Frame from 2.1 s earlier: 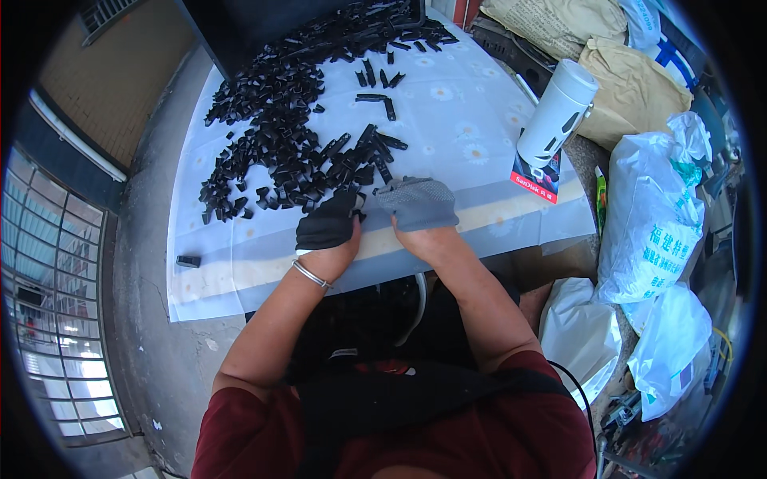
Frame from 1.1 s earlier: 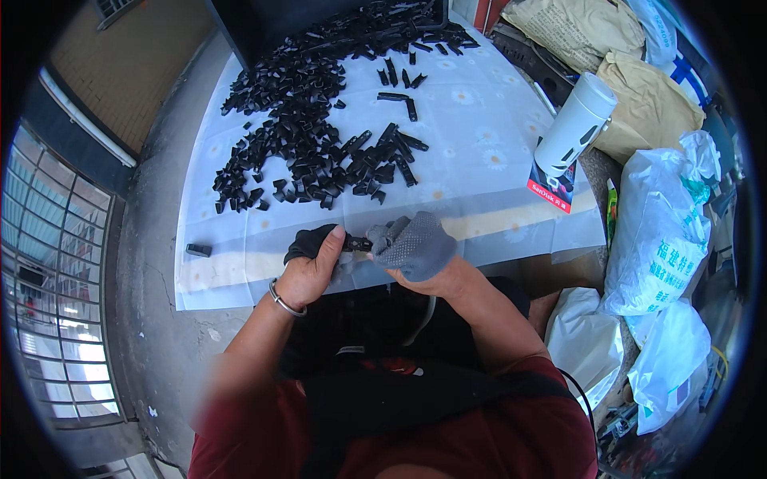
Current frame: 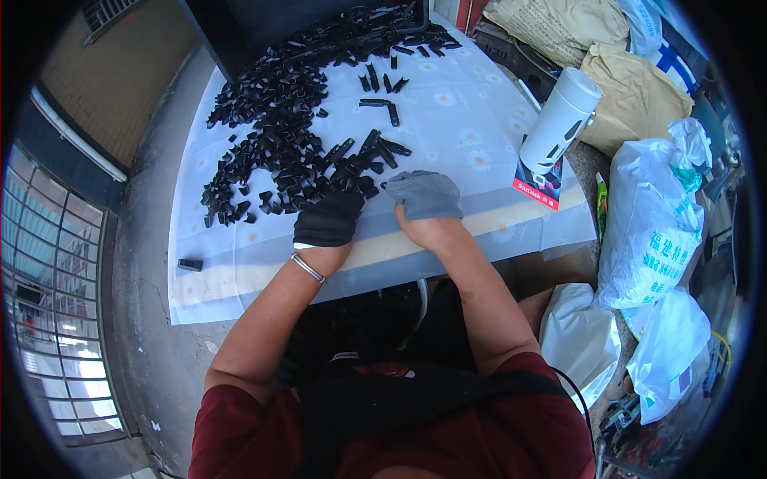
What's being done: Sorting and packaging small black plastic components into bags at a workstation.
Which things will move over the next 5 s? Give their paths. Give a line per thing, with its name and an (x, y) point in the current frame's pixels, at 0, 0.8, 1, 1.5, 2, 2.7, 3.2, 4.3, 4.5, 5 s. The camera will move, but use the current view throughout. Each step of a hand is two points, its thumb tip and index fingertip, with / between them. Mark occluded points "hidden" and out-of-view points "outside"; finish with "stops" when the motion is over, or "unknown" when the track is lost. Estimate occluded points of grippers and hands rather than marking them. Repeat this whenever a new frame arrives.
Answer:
black plastic clip piece: hidden (350, 244) (348, 265) (338, 250) hidden hidden hidden hidden hidden hidden
left hand: (351, 211)/(361, 197) (347, 242)/(352, 226) (351, 257)/(350, 243) (319, 234)/(330, 253) (330, 254)/(328, 267) (336, 214)/(341, 200) (313, 215)/(319, 200) (336, 238)/(338, 246) (340, 239)/(349, 254) (319, 231)/(330, 254)
right hand: (399, 198)/(394, 188) (363, 252)/(357, 235) (356, 272)/(350, 253) (360, 262)/(359, 248) (358, 268)/(348, 254) (408, 202)/(393, 189) (395, 198)/(386, 188) (353, 254)/(351, 236) (347, 259)/(344, 241) (361, 263)/(354, 254)

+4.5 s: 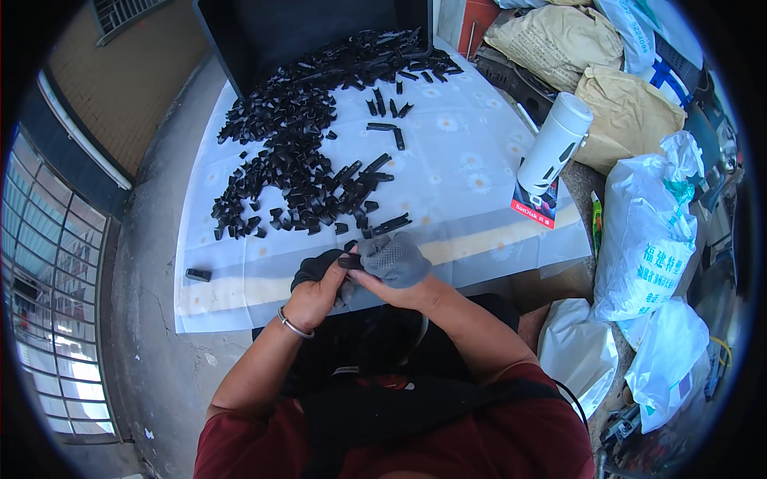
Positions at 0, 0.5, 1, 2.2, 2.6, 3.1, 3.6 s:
black plastic clip piece: (391, 224) (391, 224) (391, 224) (346, 270) hidden hidden hidden
left hand: (348, 255)/(355, 270) (328, 247)/(337, 269) (339, 278)/(329, 279) (322, 255)/(334, 275) (332, 273)/(332, 286) (380, 242)/(375, 229) (333, 247)/(328, 234)
right hand: (354, 274)/(352, 257) (367, 279)/(360, 270) (378, 269)/(371, 250) (366, 280)/(365, 271) (350, 297)/(348, 292) (383, 176)/(371, 169) (409, 211)/(404, 200)

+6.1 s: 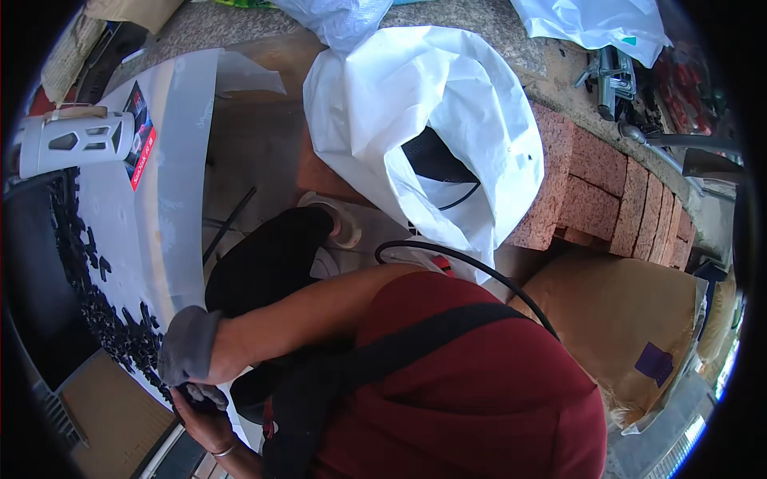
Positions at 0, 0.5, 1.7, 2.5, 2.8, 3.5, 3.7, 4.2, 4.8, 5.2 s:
white bucket of black parts: hidden hidden hidden hidden hidden hidden hidden (248, 356) (290, 312) (296, 330)
left hand: (173, 392)/(183, 377) (201, 382)/(207, 349) (202, 330)/(211, 313) (192, 334)/(221, 341) (191, 337)/(218, 343) (190, 332)/(224, 344) (205, 357)/(235, 362) (298, 369)/(293, 361) (277, 347)/(271, 349) (265, 368)/(273, 359)
right hand: (188, 369)/(184, 365) (235, 367)/(232, 363) (240, 335)/(200, 308) (250, 180)/(250, 171) (234, 184)/(233, 179) (245, 175)/(241, 173) (239, 189)/(236, 185) (228, 297)/(219, 285) (245, 252)/(244, 244) (265, 251)/(263, 239)

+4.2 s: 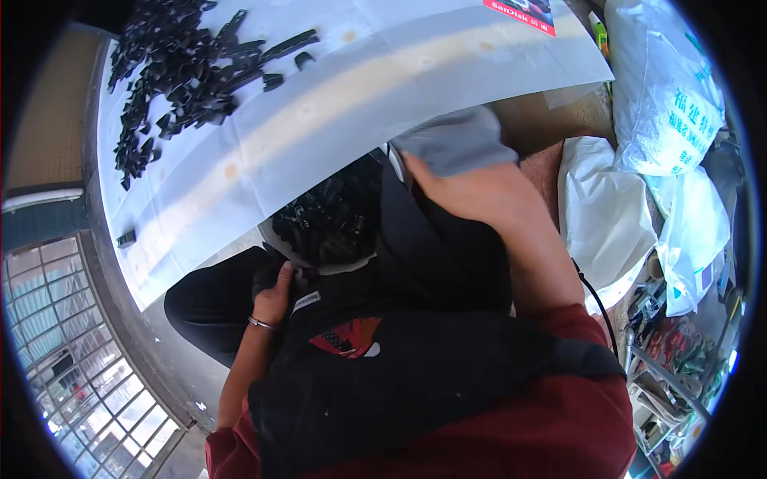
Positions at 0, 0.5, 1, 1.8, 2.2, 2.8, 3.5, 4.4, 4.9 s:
white bucket of black parts: (330, 216) (340, 213) (326, 233) (300, 229) (300, 229) (300, 229) (300, 229) (300, 229) (316, 221)
left hand: (285, 266)/(282, 254) (259, 222)/(247, 218) (235, 230)/(247, 229) (286, 261)/(288, 251) (275, 276)/(253, 245) (274, 243)/(290, 249) (263, 272)/(279, 272) (259, 258)/(257, 261) (334, 276)/(323, 279)
right hand: (412, 153)/(405, 133) (372, 130)/(373, 124) (383, 149)/(385, 139) (307, 276)/(292, 270) (310, 283)/(294, 270) (328, 277)/(310, 269) (308, 304)/(307, 295) (322, 251)/(329, 246) (416, 246)/(410, 237)

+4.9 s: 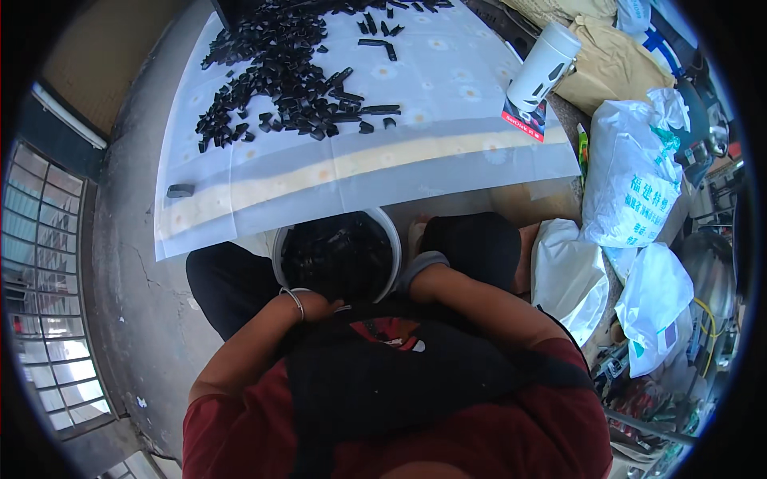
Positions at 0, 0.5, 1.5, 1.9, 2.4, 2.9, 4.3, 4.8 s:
black plastic clip piece: (380, 110) (380, 110) (363, 122) (355, 128) (356, 158) (346, 168) hidden hidden
left hand: (344, 300)/(329, 305) (272, 193)/(267, 180) (298, 168)/(299, 153) (310, 142)/(313, 137) (359, 144)/(358, 138) (319, 159)/(334, 179) (264, 161)/(244, 177) (245, 135)/(239, 143)
right hand: (413, 294)/(408, 288) (407, 142)/(402, 130) (362, 148)/(365, 141) (360, 137)/(364, 121) (370, 167)/(366, 151) (363, 178)/(357, 167) (279, 110)/(278, 107) (271, 99)/(261, 93)

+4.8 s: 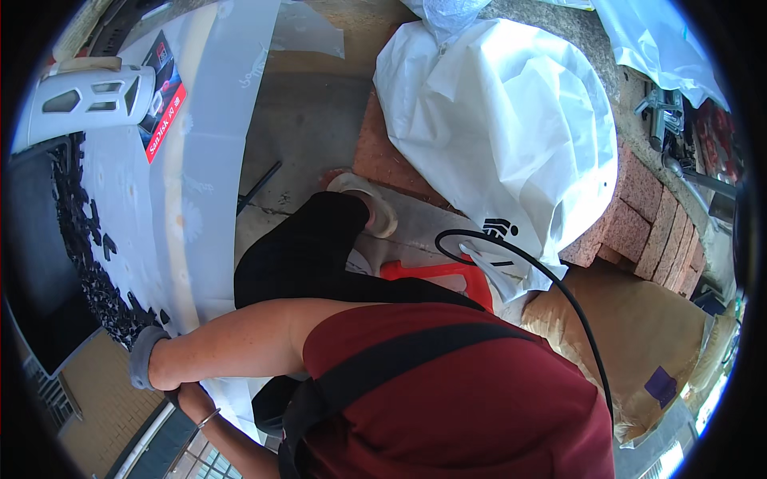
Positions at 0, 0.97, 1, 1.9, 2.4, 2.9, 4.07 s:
left hand: (184, 371)/(190, 372) (153, 402)/(158, 385) (155, 402)/(162, 384) (179, 418)/(203, 415) (192, 398)/(211, 395) (197, 365)/(190, 367) (201, 388)/(220, 377)
right hand: (157, 370)/(153, 372) (158, 402)/(151, 402) (158, 404)/(150, 403) (194, 403)/(186, 399) (212, 394)/(207, 399) (156, 292)/(157, 298) (212, 383)/(203, 373)

